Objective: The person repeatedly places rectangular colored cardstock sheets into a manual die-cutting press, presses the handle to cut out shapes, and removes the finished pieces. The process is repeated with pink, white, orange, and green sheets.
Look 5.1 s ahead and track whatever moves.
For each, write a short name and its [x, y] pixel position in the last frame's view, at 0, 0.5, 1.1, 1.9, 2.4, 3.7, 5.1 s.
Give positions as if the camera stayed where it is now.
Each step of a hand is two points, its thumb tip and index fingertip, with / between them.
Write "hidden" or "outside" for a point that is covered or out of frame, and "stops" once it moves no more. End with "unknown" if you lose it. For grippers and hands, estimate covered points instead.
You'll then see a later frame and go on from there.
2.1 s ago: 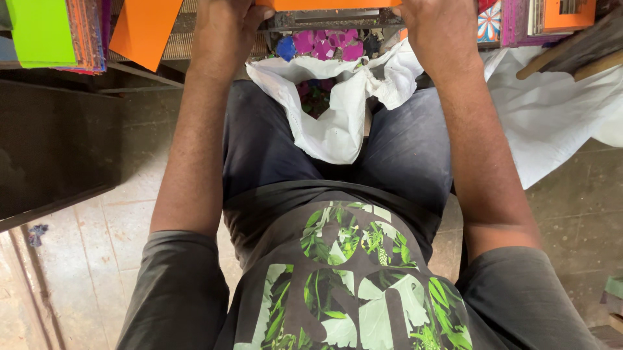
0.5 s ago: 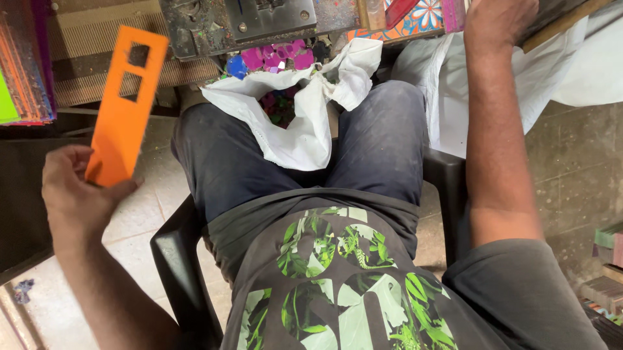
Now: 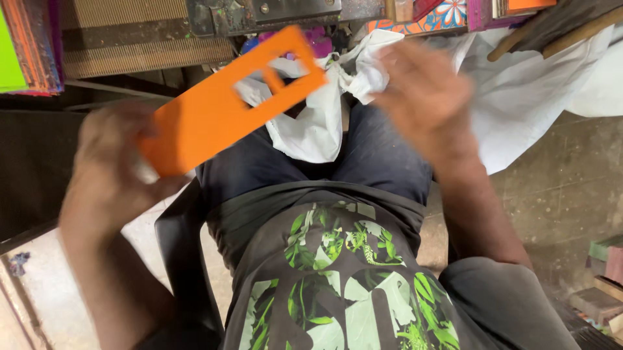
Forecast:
orange cardstock sheet with cutouts: [230, 102] [297, 43] [295, 33] [292, 10] [301, 12] [296, 18] [520, 27]
left hand: [176, 182]/[148, 133] [238, 85]/[224, 51] [228, 68]/[225, 42] [213, 21]/[221, 9] [214, 23]/[223, 13] [227, 25]/[223, 25] [48, 74]/[37, 74]
right hand: [382, 89]/[394, 55] [369, 64]/[368, 45] [370, 54]/[371, 38] [368, 8]/[375, 5] [348, 58]/[348, 38] [374, 16]/[379, 7] [504, 56]/[514, 55]

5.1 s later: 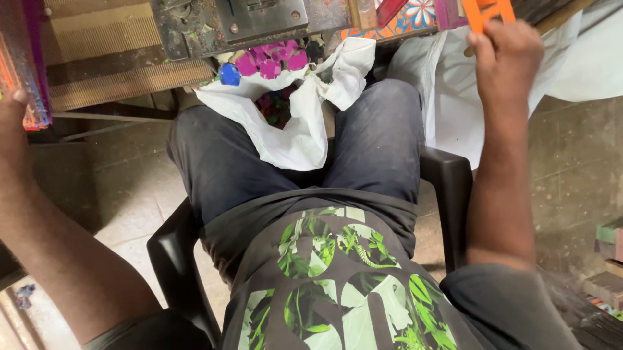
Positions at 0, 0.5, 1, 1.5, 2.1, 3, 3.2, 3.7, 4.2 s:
orange cardstock sheet with cutouts: [488, 13] outside outside outside stops
green cardstock sheet with cutouts: hidden outside outside outside [240, 114] [268, 45] [265, 46] [276, 41] [272, 42]
left hand: [31, 94]/[20, 95] [28, 118]/outside [28, 123]/outside [36, 147]/outside [206, 163]/[163, 142] [222, 84]/[197, 54] [224, 81]/[203, 51] [234, 83]/[206, 49] [226, 81]/[201, 48]
right hand: [477, 42]/[487, 41] outside [425, 33]/[430, 12] [328, 93]/[330, 78] [325, 122]/[313, 92] [343, 67]/[337, 45] [349, 63]/[342, 43] [363, 68]/[354, 47] [347, 61]/[342, 39]

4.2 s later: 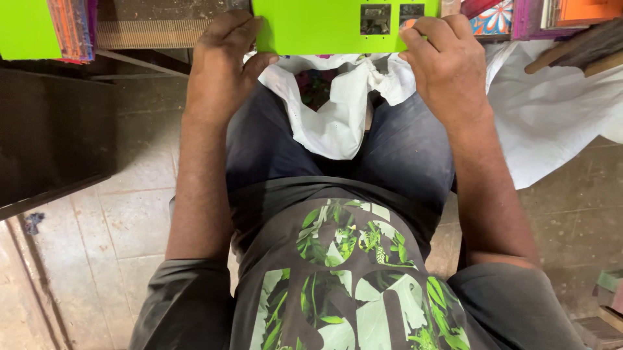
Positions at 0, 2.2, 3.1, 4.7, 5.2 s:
green cardstock sheet with cutouts: [343, 26] [322, 2] [332, 3] [534, 97] hidden
green cardstock sheet with cutouts: [27, 29] [27, 29] [27, 29] hidden [53, 55]
left hand: [276, 59]/[259, 19] [263, 4]/outside [260, 5]/outside unknown
right hand: [406, 60]/[408, 36] [351, 72]/[352, 53] [404, 10]/[409, 6] [551, 176]/[570, 152] [559, 29]/[563, 28]

